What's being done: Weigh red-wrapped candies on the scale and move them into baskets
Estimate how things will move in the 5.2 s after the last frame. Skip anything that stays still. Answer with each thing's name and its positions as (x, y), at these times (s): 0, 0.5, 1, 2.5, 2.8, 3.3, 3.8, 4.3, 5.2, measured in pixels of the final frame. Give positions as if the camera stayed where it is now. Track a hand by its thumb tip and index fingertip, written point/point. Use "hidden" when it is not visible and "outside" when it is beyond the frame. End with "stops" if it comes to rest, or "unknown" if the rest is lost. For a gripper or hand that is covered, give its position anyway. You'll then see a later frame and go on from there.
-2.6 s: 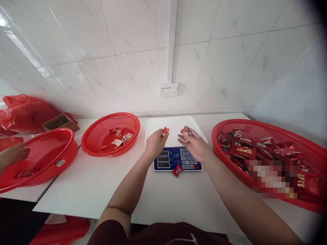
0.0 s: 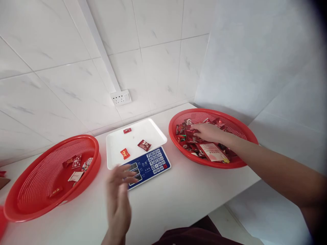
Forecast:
red packet with gold label: hidden (155, 174) (142, 174) (126, 144) stops
red and white candy packet: hidden hidden hidden (199, 119) (194, 110) (200, 114) hidden hidden (148, 175)
shiny red packet with gold print: hidden hidden hidden hidden hidden hidden hidden (221, 136) (162, 195)
left hand: (132, 178)/(130, 166) (149, 175)/(153, 171) (136, 179)/(134, 174) (166, 196)/(168, 192) (167, 195)/(168, 192) (166, 195)/(168, 191) (164, 195)/(165, 191) (165, 198)/(167, 193) (147, 177)/(152, 170)
right hand: (194, 132)/(189, 129) (163, 178)/(154, 181) (142, 179)/(139, 174) (198, 122)/(197, 120) (193, 116)/(191, 113) (194, 119)/(194, 111) (214, 138)/(207, 126) (219, 143)/(213, 137) (158, 198)/(150, 189)

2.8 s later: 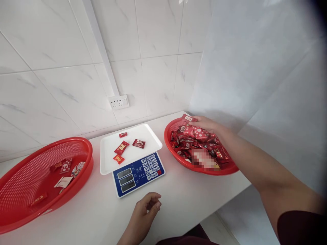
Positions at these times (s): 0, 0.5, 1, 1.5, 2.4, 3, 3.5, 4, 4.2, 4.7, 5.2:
dark red and grey packet: hidden hidden hidden hidden (151, 194) (127, 159) (130, 151) stops
red and white candy packet: (189, 118) (194, 122) hidden hidden (143, 181) (151, 204) (149, 199) (110, 152) stops
shiny red packet with gold print: hidden hidden hidden (213, 144) (156, 201) (161, 206) (158, 202) (154, 206) (154, 206) (148, 198) (146, 200)
left hand: (161, 202)/(162, 199) (160, 202)/(162, 198) (158, 202)/(159, 198) (159, 205)/(161, 200) (142, 183)/(147, 175) (127, 162)/(122, 149) (150, 204)/(148, 193) (112, 155)/(110, 149) (120, 157)/(116, 148) (153, 203)/(151, 189) (148, 204)/(150, 192)
right hand: (188, 124)/(185, 121) (188, 127)/(188, 119) (206, 146)/(200, 133) (211, 151)/(205, 144) (152, 204)/(144, 195) (160, 205)/(153, 200) (157, 201)/(150, 194) (152, 204)/(147, 198) (152, 203)/(146, 197) (152, 199)/(149, 195) (152, 197)/(148, 199)

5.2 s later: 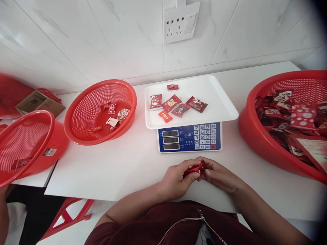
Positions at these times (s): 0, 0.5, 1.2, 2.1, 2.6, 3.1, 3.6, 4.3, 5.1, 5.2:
red and white candy packet: (155, 101) (155, 101) (155, 101) (156, 99) (167, 99) stops
shiny red packet with gold print: (195, 169) (196, 171) (195, 175) (197, 176) (200, 171) (220, 184) (215, 188) (215, 193) (213, 191) (213, 190)
small orange-red candy: hidden hidden hidden hidden hidden hidden hidden (267, 80) (191, 116) (191, 116)
left hand: (198, 175)/(201, 163) (200, 178)/(203, 166) (203, 182)/(204, 167) (157, 105)/(156, 95) (199, 124)/(197, 116) (225, 183)/(217, 172) (217, 192)/(215, 179) (219, 199)/(218, 182) (220, 195)/(220, 184) (220, 194)/(221, 183)
right hand: (206, 171)/(196, 167) (204, 172)/(201, 172) (202, 174)/(198, 174) (202, 172)/(199, 172) (208, 167)/(202, 167) (309, 124)/(281, 115) (256, 106)/(258, 95) (272, 79)/(255, 85) (223, 172)/(211, 156) (217, 170)/(206, 157)

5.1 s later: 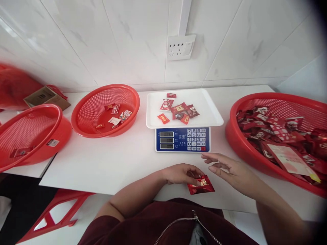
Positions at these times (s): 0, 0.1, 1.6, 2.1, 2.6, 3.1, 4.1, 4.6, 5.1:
red plastic basket with sticker: (32, 136) (32, 136) (18, 137) (54, 165) (98, 156) (91, 176) (90, 179) (100, 135) (99, 134)
shiny red packet with gold print: (201, 184) (201, 184) (184, 169) (184, 170) (184, 170) (183, 171) (183, 171) (185, 171) (188, 171)
red packet with black lettering: (20, 152) (20, 152) (20, 152) (20, 152) (20, 152) (125, 166) (106, 133) (108, 104) (178, 150)
left hand: (206, 187)/(208, 180) (206, 185)/(208, 179) (68, 130)/(45, 125) (91, 124)/(91, 116) (97, 119)/(91, 111) (123, 181)/(126, 173) (112, 134)/(108, 133) (116, 104)/(112, 102) (185, 157)/(188, 147)
right hand: (209, 166)/(200, 155) (205, 166)/(197, 156) (187, 165)/(176, 162) (186, 166)/(176, 163) (186, 166)/(175, 163) (186, 167)/(175, 163) (185, 168)/(174, 164) (187, 168)/(176, 163) (189, 173)/(177, 165)

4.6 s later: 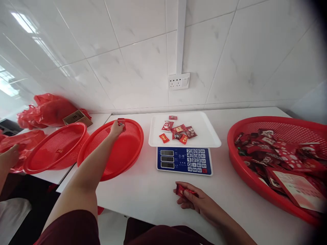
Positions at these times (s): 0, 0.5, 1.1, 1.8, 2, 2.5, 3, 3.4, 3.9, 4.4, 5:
small orange-red candy: (164, 138) (164, 138) (163, 135) (162, 132) hidden hidden hidden hidden hidden hidden hidden
dark red and grey packet: (178, 136) (178, 136) (178, 136) (178, 136) (178, 136) (178, 136) (178, 136) (179, 131) (183, 131) (159, 139) (112, 155)
red and white candy packet: (168, 126) (168, 126) (168, 126) (168, 126) (168, 126) (168, 123) (135, 146) stops
red packet with black lettering: (121, 123) (177, 169) (192, 190) (191, 195) (191, 194) (192, 194) (189, 198) (190, 198) (189, 200) stops
left hand: (126, 124)/(124, 122) (179, 176)/(183, 166) (169, 144)/(171, 141) (163, 131)/(165, 129) (144, 129)/(146, 126) (171, 127)/(171, 122) (163, 131)/(163, 123) (176, 135)/(180, 130) (180, 134)/(183, 127) (135, 134)/(138, 126) (191, 122)/(187, 118)
right hand: (184, 188)/(176, 183) (185, 194)/(175, 185) (193, 191)/(186, 177) (192, 194)/(185, 181) (193, 195)/(185, 181) (192, 194)/(185, 180) (192, 199)/(183, 184) (192, 199)/(183, 183) (190, 201)/(181, 185) (190, 204)/(180, 189) (191, 204)/(181, 187)

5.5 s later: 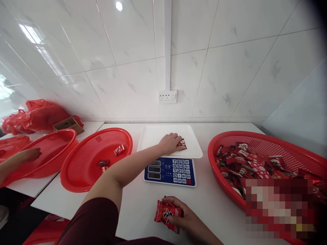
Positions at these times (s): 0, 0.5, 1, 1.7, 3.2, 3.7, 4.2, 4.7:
dark red candy packet: (182, 144) (148, 125) hidden hidden hidden hidden hidden hidden
shiny red packet with gold print: hidden hidden hidden (185, 187) (163, 145) stops
red packet with black lettering: (168, 215) (169, 215) (168, 213) (172, 188) (175, 143) stops
small red packet with white print: hidden hidden hidden hidden hidden (242, 154) (266, 146) (252, 159)
left hand: (186, 148)/(183, 141) (151, 128)/(151, 122) (122, 175)/(123, 161) (170, 190)/(170, 184) (174, 206)/(179, 202) (172, 200)/(177, 199) (173, 202)/(179, 203) (173, 202)/(178, 202)
right hand: (170, 219)/(163, 202) (170, 218)/(163, 201) (168, 215)/(162, 201) (172, 187)/(173, 174) (216, 174)/(215, 162) (240, 161)/(233, 149) (255, 144)/(257, 143) (243, 160)/(247, 161)

